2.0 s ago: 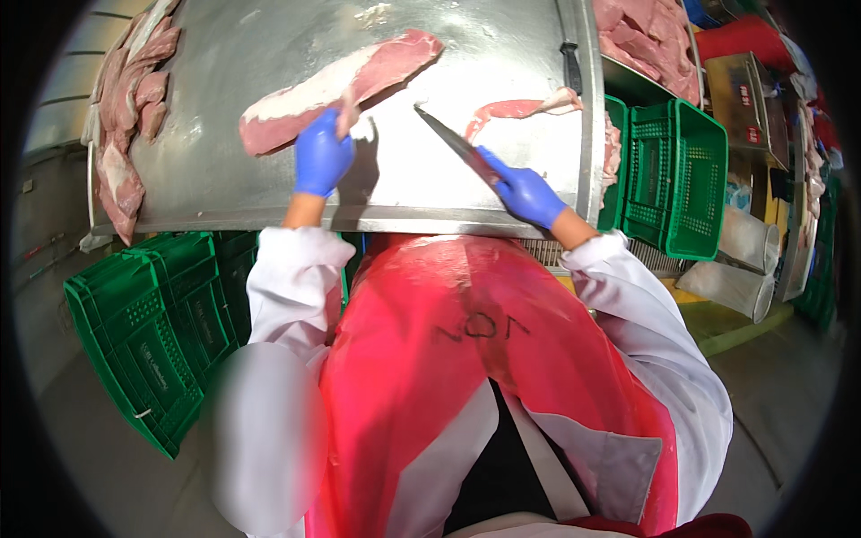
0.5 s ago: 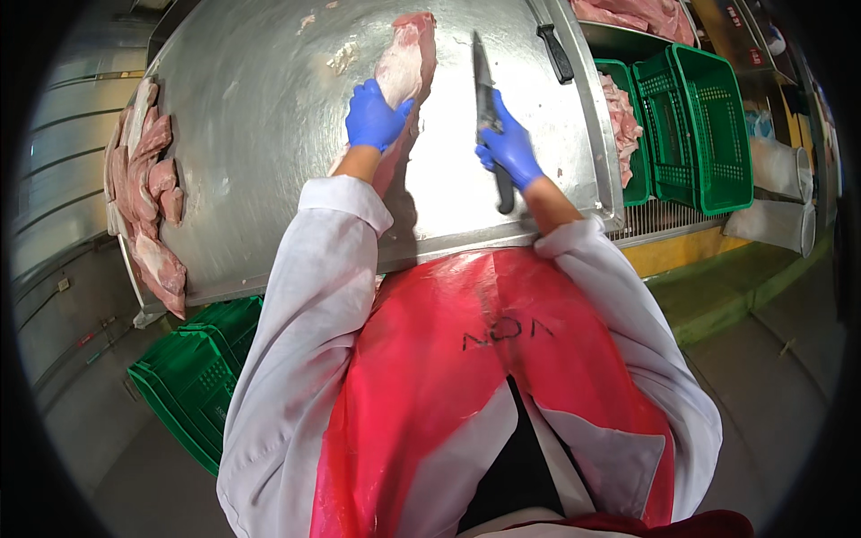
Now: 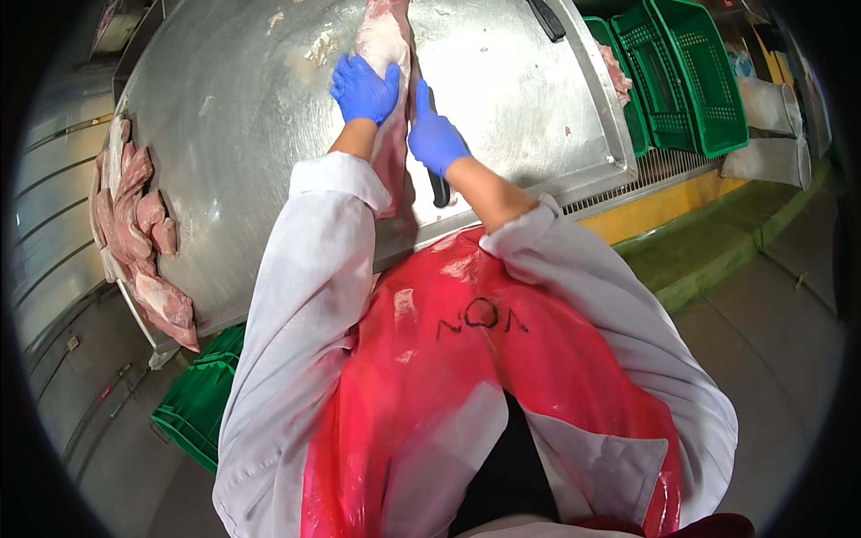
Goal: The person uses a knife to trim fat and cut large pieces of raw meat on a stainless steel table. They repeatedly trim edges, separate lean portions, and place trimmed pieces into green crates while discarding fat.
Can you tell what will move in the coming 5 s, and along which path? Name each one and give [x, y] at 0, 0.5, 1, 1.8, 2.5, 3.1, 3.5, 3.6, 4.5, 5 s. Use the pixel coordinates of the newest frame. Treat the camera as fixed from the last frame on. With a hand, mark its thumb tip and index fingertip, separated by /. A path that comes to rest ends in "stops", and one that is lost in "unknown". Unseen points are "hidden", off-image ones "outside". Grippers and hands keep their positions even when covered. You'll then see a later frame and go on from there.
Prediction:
large black-handled knife: [422, 114] [485, 182] [543, 145] [494, 64] [552, 102] [478, 54] [452, 69] [456, 76] [425, 65] [426, 69]
long pork loin: [387, 101] [366, 91] [344, 82] [341, 99] [392, 118] [376, 129] [378, 134] [379, 137] [384, 127] [389, 112]
left hand: [394, 67]/[352, 57] [347, 65]/[312, 58] [405, 80]/[401, 69] [340, 163]/[301, 150] [403, 65]/[382, 53] [377, 37]/[374, 38] [371, 29]/[368, 29] [375, 28]/[373, 27] outside outside
right hand: [417, 132]/[432, 83] [490, 209]/[494, 161] [546, 174]/[559, 126] [503, 80]/[498, 39] [551, 107]/[552, 63] [475, 67]/[475, 28] [447, 79]/[428, 43] [447, 77]/[428, 41] [419, 68]/[408, 36] [432, 85]/[407, 52]

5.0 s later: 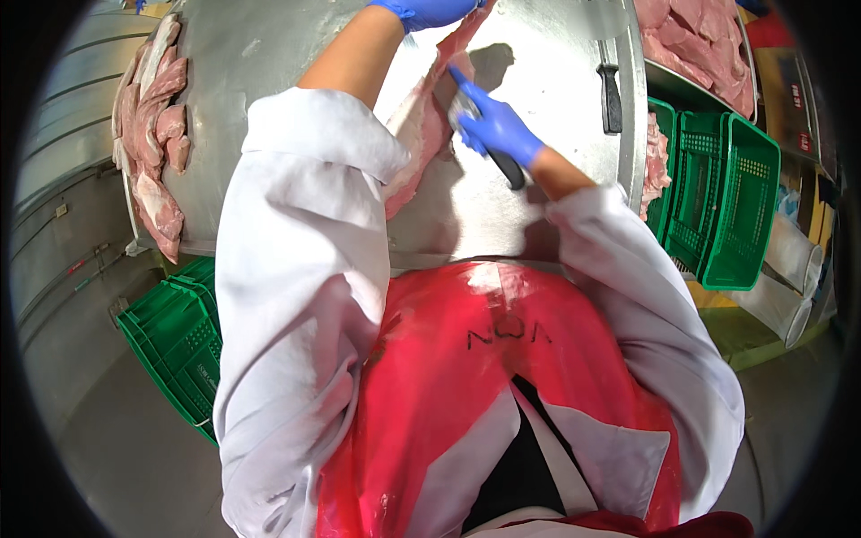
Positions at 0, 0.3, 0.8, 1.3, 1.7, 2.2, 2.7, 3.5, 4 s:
large black-handled knife: [467, 110] [447, 114] [476, 172] [435, 138] [523, 173] [428, 119] [441, 158] [474, 238] [461, 108]
long pork loin: [418, 132] [417, 136] [406, 152] [386, 165] [387, 165] [387, 165] [388, 166] [389, 140] [388, 118]
long thin meat and fat strip: [460, 35] [439, 29] [401, 45] [365, 71] [244, 80] [257, 320] hidden hidden hidden
left hand: outside outside outside outside [163, 116]/[168, 109] [224, 320]/[227, 321] [328, 218]/[309, 210] [343, 191]/[330, 189] [375, 118]/[362, 119]
right hand: [466, 130]/[456, 83] [455, 142]/[444, 95] [482, 184]/[465, 140] [453, 159]/[432, 118] [536, 204]/[528, 158] [436, 138]/[423, 92] [451, 182]/[444, 135] [488, 254]/[479, 209] [453, 123]/[462, 74]

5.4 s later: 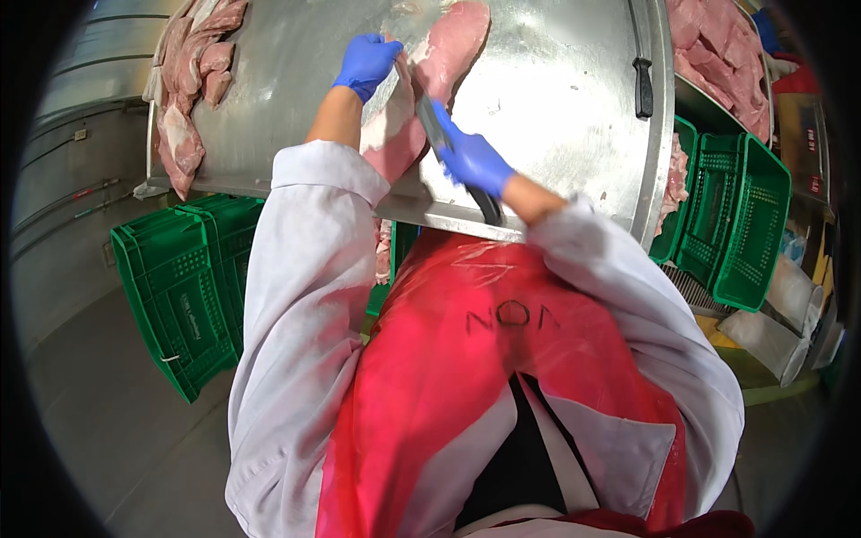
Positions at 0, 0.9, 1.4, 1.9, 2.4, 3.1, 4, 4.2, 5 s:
large black-handled knife: [439, 134] [416, 140] [397, 158] [373, 177] [312, 185] [626, 188] [561, 93] [556, 71] [582, 158]
long pork loin: [422, 91] [429, 93] [426, 89] [409, 96] [402, 84] stops
wide strip of fat and sinew: [401, 70] [379, 101] [340, 115] [279, 144] [132, 137] [562, 102] [568, 113] [554, 109] [540, 119]
left hand: [397, 49]/[397, 55] [379, 50]/[386, 50] [331, 48]/[343, 53] [243, 66]/[251, 76] unknown
right hand: [443, 148]/[439, 106] [413, 139]/[413, 95] [399, 174]/[400, 130] [380, 195]/[374, 151] [315, 202]/[305, 173] [628, 205]/[631, 179] [578, 133]/[576, 107] [565, 86]/[560, 78] [593, 194]/[593, 165]

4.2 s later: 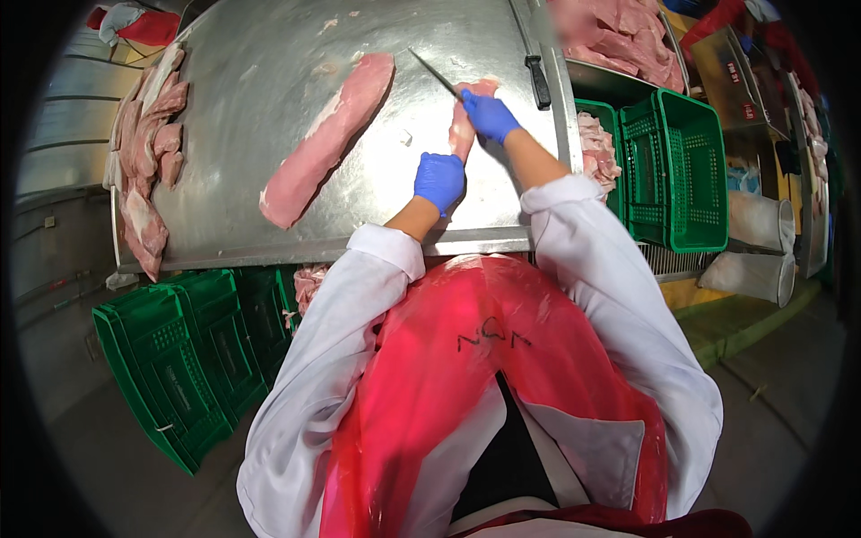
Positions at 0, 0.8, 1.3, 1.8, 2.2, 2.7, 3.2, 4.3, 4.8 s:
large black-handled knife: [457, 94] [498, 163] [445, 112] [447, 110] [491, 70] [481, 177] [445, 139] [494, 182] [435, 99]
wide strip of fat and sinew: [463, 128] [453, 141] [440, 132] [428, 134] [439, 143] [429, 161] [441, 165] [452, 132] [439, 137]
left hand: [455, 171]/[450, 172] [444, 179]/[437, 181] [438, 177]/[432, 178] [422, 188]/[422, 187] [421, 188]/[424, 188] [421, 205]/[414, 206] [440, 217]/[434, 217] [444, 171]/[442, 170] [438, 175]/[438, 174]
right hand: [467, 105]/[463, 100] [516, 192]/[509, 166] [463, 129]/[452, 108] [458, 103]/[470, 122] [501, 72]/[494, 85] [504, 206]/[498, 181] [464, 158]/[456, 133] [516, 213]/[508, 188] [450, 116]/[446, 103]

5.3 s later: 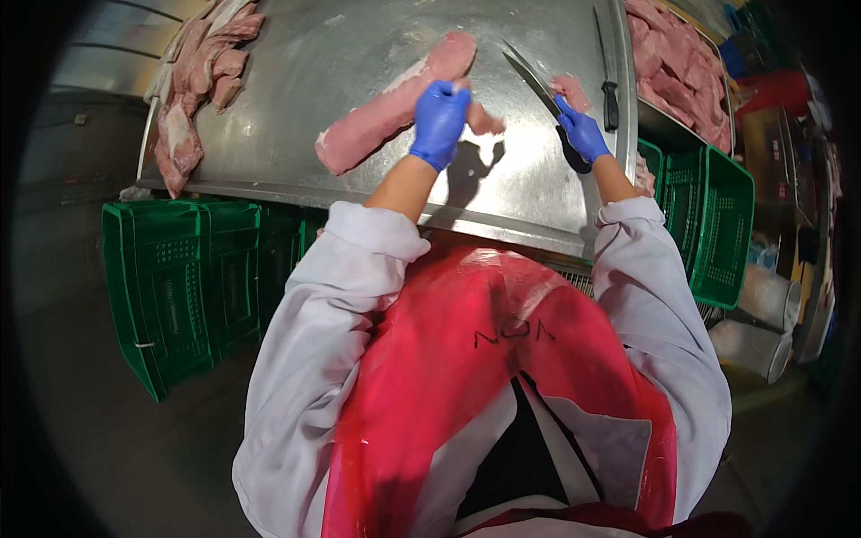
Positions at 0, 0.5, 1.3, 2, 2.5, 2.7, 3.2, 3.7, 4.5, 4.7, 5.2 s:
large black-handled knife: [550, 104] [555, 164] [506, 140] [553, 211] [504, 115] [494, 106] [517, 106] [551, 177] [533, 88] [577, 86] [590, 188]
wide strip of fat and sinew: [478, 114] [493, 136] [500, 146] [514, 156] [498, 140] [490, 133] [493, 148] [498, 153] [457, 182] [457, 178] [569, 87]
small meat scraps: hidden hidden hidden hidden hidden hidden hidden hidden [529, 92] [363, 183] [363, 183]
left hand: [460, 93]/[461, 97] [477, 172]/[470, 154] [482, 186]/[476, 183] [488, 201]/[482, 199] [481, 184]/[473, 182] [476, 174]/[469, 171] [469, 195]/[461, 196] [473, 202]/[466, 203] [420, 209]/[413, 209] [418, 196]/[414, 197] [551, 69]/[547, 70]
right hand: [561, 118]/[557, 101] [564, 186]/[561, 163] [517, 163]/[513, 140] [572, 241]/[567, 215] [514, 128]/[507, 110] [501, 116]/[495, 99] [521, 101]/[527, 120] [563, 210]/[560, 185] [542, 82]/[536, 70] [586, 90]/[573, 82] [599, 205]/[585, 208]

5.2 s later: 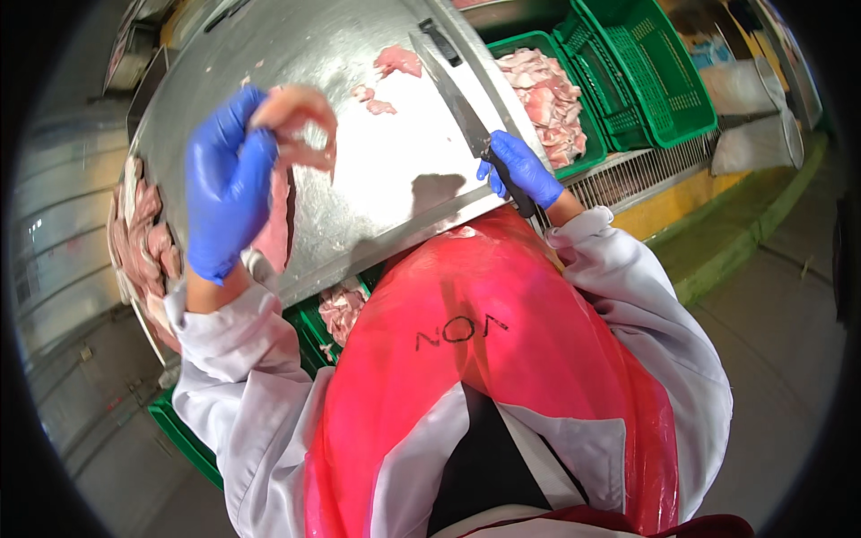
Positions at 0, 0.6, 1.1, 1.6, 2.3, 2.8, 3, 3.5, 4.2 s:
large black-handled knife: [474, 130] [550, 150] [538, 125] [350, 139] [266, 136] [265, 231] [262, 245] [283, 217] [297, 201]
long pork loin: [276, 208] [276, 208] [276, 208] [276, 208] [258, 184] [268, 174] [268, 174] [268, 174] [281, 174]
lean meat chunk: [398, 61] [397, 64] [333, 189] hidden hidden hidden hidden hidden hidden
left hand: [262, 134]/[273, 125] [395, 45]/[390, 34] [331, 198]/[326, 201] [302, 336]/[294, 339] [287, 240]/[290, 242] [242, 278]/[231, 278] [279, 270]/[254, 253] [261, 285]/[244, 286] [291, 229]/[288, 236]
right hand: [493, 139]/[484, 151] [561, 173]/[549, 176] [554, 143]/[542, 149] [359, 149]/[359, 149] [270, 144]/[272, 130] [292, 228]/[262, 222] [287, 241]/[264, 239] [297, 219]/[274, 201] [312, 213]/[295, 183]

